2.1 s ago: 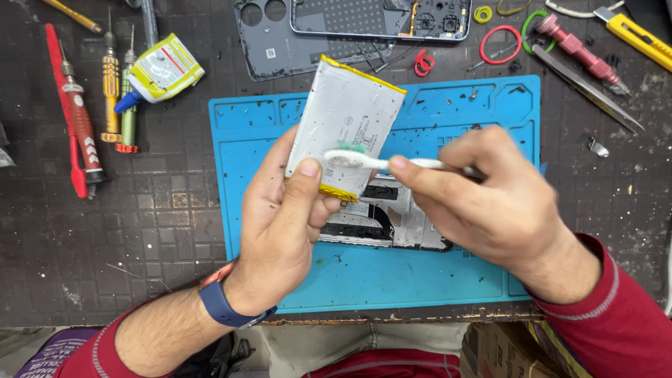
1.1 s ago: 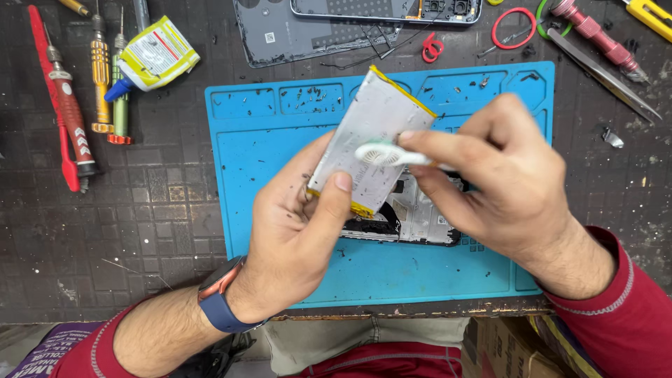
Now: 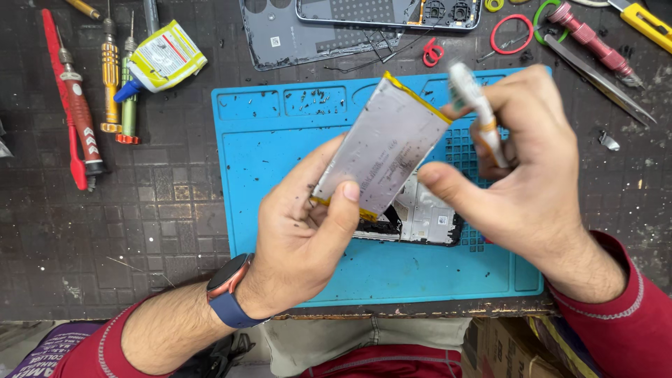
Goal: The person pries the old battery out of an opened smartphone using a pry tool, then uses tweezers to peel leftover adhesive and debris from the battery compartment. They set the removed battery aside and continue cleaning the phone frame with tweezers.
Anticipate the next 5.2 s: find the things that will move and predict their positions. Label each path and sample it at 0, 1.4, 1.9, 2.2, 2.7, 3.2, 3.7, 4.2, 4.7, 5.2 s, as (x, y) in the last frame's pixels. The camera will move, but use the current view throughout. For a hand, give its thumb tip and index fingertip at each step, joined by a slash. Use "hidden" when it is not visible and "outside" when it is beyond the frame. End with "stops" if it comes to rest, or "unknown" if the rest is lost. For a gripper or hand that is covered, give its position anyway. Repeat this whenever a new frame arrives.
silver phone battery with yellow edges: (382, 145) (389, 141) (546, 57) (576, 32) (550, 0) outside hidden hidden hidden hidden
white and orange toothbrush: (487, 124) (603, 75) stops
phone display frame with flex cable: (397, 216) (397, 216) (397, 216) (397, 216) (397, 216) (397, 216) (385, 200) (398, 199) (419, 141) (316, 133)
yellow utility knife: (647, 25) (647, 25) (647, 25) (647, 25) (647, 25) (647, 25) (647, 25) (647, 25) (661, 35) (533, 125)
left hand: (353, 188)/(359, 135) (353, 167)/(368, 132) (387, 208)/(380, 133) (381, 253)/(391, 164) (378, 243)/(384, 157) (338, 179)/(317, 114) (351, 233)/(360, 154) (362, 234)/(352, 174) (370, 177)/(390, 158) (331, 202)/(370, 112)
right hand: (426, 170)/(469, 124) (421, 177)/(438, 113) (536, 105)/(559, 76) (621, 39)/(583, 32) (577, 24)/outside (575, 4)/outside (604, 21)/outside outside/(667, 29) (642, 16)/(646, 15) unknown

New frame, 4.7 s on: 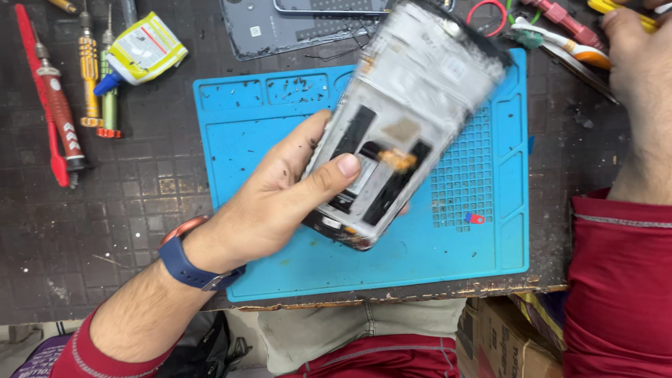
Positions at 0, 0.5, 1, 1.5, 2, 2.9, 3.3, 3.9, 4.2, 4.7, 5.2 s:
phone display frame with flex cable: (401, 126) (299, 122) (232, 136) (235, 149) (241, 179) (242, 153) (234, 155) (216, 133) (291, 136) (283, 149) (297, 153)
yellow utility knife: (625, 13) (528, 87) (398, 186) (401, 191) (430, 182) (400, 125) (392, 139) (461, 36) (466, 6) (433, 130) (416, 193)
small black plastic cover: hidden hidden (345, 164) (346, 168) (364, 191) (382, 160) (384, 156) (428, 71) (414, 33) hidden hidden
small charging circuit board: hidden hidden hidden hidden hidden (355, 162) (347, 166) (348, 184) (357, 225) (366, 220) (380, 214)
left hand: (355, 162)/(374, 145) (318, 190)/(354, 101) (321, 185)/(274, 82) (329, 190)/(281, 107) (332, 199)/(285, 131) (326, 193)/(285, 106) (323, 195)/(282, 127) (310, 192)/(315, 108) (303, 163)/(380, 126) (326, 179)/(363, 134) (353, 175)/(361, 133)

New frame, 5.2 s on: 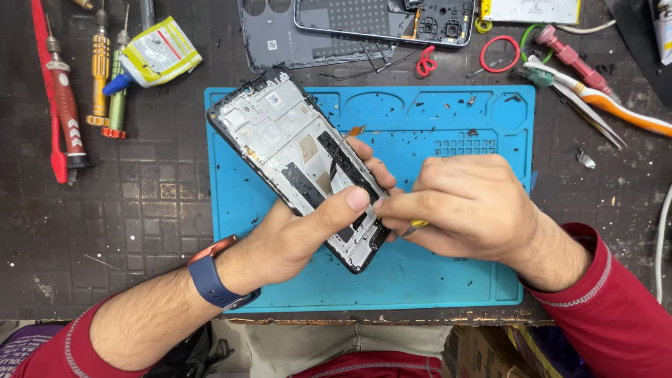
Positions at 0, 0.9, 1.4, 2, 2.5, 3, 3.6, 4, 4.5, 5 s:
phone display frame with flex cable: (302, 168) (308, 165) (305, 165) (300, 144) (284, 139) (267, 134) (267, 135) (261, 133) (273, 129) (273, 131)
yellow utility knife: (420, 223) (450, 210) (449, 203) (460, 173) (449, 168) (450, 170) (451, 173) (476, 170) (508, 166) (507, 168)
small charging circuit board: (379, 235) (381, 235) (379, 234) (371, 220) (366, 211) (366, 198) (368, 195) (365, 196) (359, 208) (357, 206)
left hand: (356, 195)/(367, 152) (369, 194)/(373, 150) (370, 202)/(372, 151) (336, 153)/(374, 124) (335, 158)/(356, 115) (349, 182)/(343, 113) (353, 184)/(344, 118) (354, 186)/(342, 120) (338, 170)/(353, 112) (335, 166)/(347, 104)
right hand: (390, 221)/(387, 201) (402, 231)/(388, 210) (398, 219)/(386, 205) (436, 183)/(451, 152) (435, 166)/(450, 155) (411, 165)/(407, 162) (401, 178)/(393, 170) (396, 190)/(385, 172) (397, 199)/(382, 174) (395, 198)/(382, 171)

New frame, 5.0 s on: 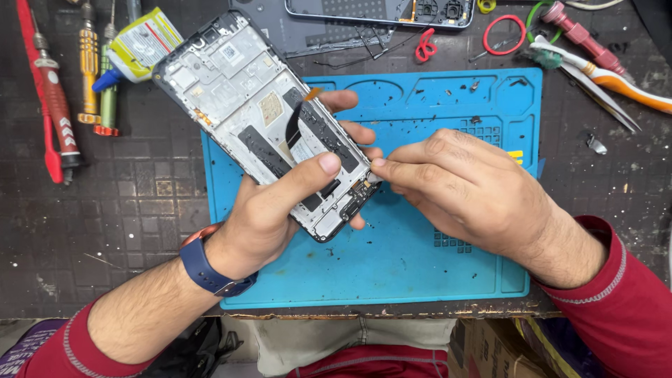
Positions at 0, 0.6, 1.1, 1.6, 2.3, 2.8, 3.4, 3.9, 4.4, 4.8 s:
phone display frame with flex cable: (269, 124) (255, 157) (289, 243) (328, 266) (375, 250) (382, 251) (386, 250) (389, 250) (388, 244) (389, 243)
yellow utility knife: (512, 156) (547, 150) (430, 171) (522, 161) (443, 170) (439, 181) hidden hidden (526, 176) (529, 176)
small charging circuit board: (357, 200) hidden hidden hidden (384, 169) (377, 173) (380, 175) (380, 174) (378, 169) (380, 167)
left hand: (332, 159)/(345, 94) (371, 212)/(328, 120) (390, 222)/(317, 165) (366, 229)/(331, 205) (364, 206)/(368, 180) (363, 208)/(364, 190) (351, 211)/(365, 196) (354, 214)/(363, 197) (359, 213)/(364, 191) (361, 212)/(367, 186)
right hand: (397, 190)/(382, 163) (414, 150)/(406, 142) (406, 177)/(400, 159) (405, 192)/(405, 167) (415, 183)/(413, 160) (412, 189)/(405, 174) (408, 197)/(397, 178) (401, 205)/(398, 189) (400, 200)/(400, 184) (402, 195)/(399, 179)

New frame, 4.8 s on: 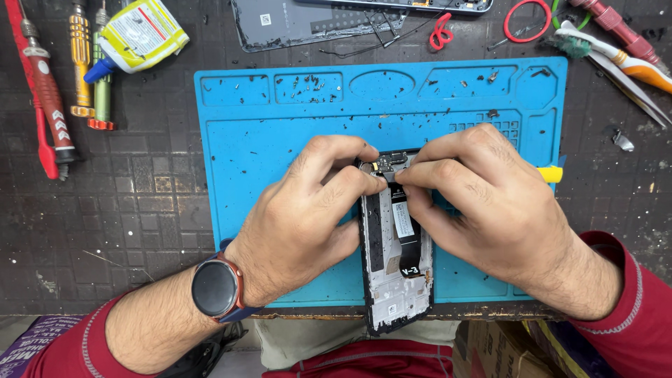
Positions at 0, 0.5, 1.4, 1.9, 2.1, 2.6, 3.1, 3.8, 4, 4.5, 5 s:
phone display frame with flex cable: (397, 242) (397, 243) (399, 243) (399, 244) (398, 243) (398, 241) (404, 240) (399, 242) (400, 241) (405, 240) (408, 223)
yellow utility knife: (548, 174) (551, 185) (546, 177) (467, 175) (458, 174) (506, 89) (614, 64) (476, 120) (473, 123) (475, 117) (556, 87)
small charging circuit board: (388, 163) (386, 164) (386, 164) (377, 168) (378, 168) (457, 64) hidden hidden hidden hidden hidden
left hand: (368, 209)/(374, 183) (360, 210)/(373, 183) (360, 210)/(374, 181) (357, 209)/(372, 185) (358, 208)/(371, 183) (353, 210)/(373, 181) (352, 208)/(376, 176) (358, 207)/(370, 159) (364, 203)/(365, 149) (368, 194)/(362, 135) (381, 209)/(375, 138)
right hand: (411, 191)/(408, 175) (415, 187)/(410, 169) (412, 189)/(415, 172) (403, 190)/(387, 163) (401, 187)/(390, 164) (488, 83)/(484, 67) (498, 11)/outside (411, 143)/(412, 118) (399, 166)/(398, 130) (406, 154)/(406, 137) (434, 101)/(427, 83)

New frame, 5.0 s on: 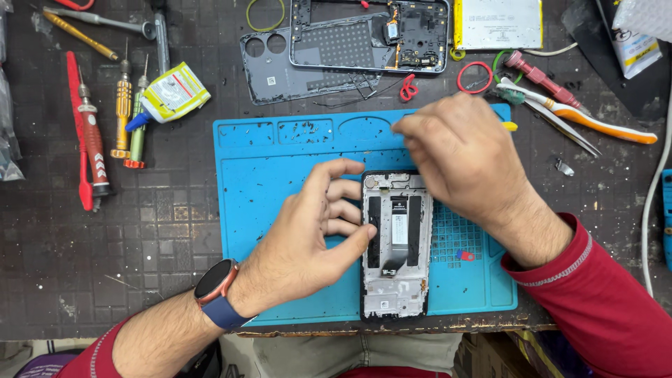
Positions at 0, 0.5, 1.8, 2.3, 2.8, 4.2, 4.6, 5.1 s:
phone display frame with flex cable: (396, 245) (380, 233) (346, 229) (341, 227) (343, 220) (345, 221) (341, 224) (338, 224)
yellow utility knife: (507, 126) (668, 117) hidden (574, 64) stops
metal tweezers: (562, 126) (562, 126) (562, 126) (562, 126) (538, 109) (446, 125) (444, 138) (454, 150)
left hand: (371, 233)/(363, 171) (354, 212)/(356, 156) (370, 267)/(364, 172) (359, 259)/(370, 172) (358, 260)/(372, 177) (362, 257)/(362, 179) (360, 254)/(357, 182) (358, 254)/(353, 178)
right hand: (411, 140)/(403, 125) (588, 59)/(577, 29) (545, 51)/(551, 39) (546, 126)/(564, 99) (554, 123)/(569, 86) (425, 159)/(440, 124) (413, 172)/(431, 143) (406, 182)/(424, 159)

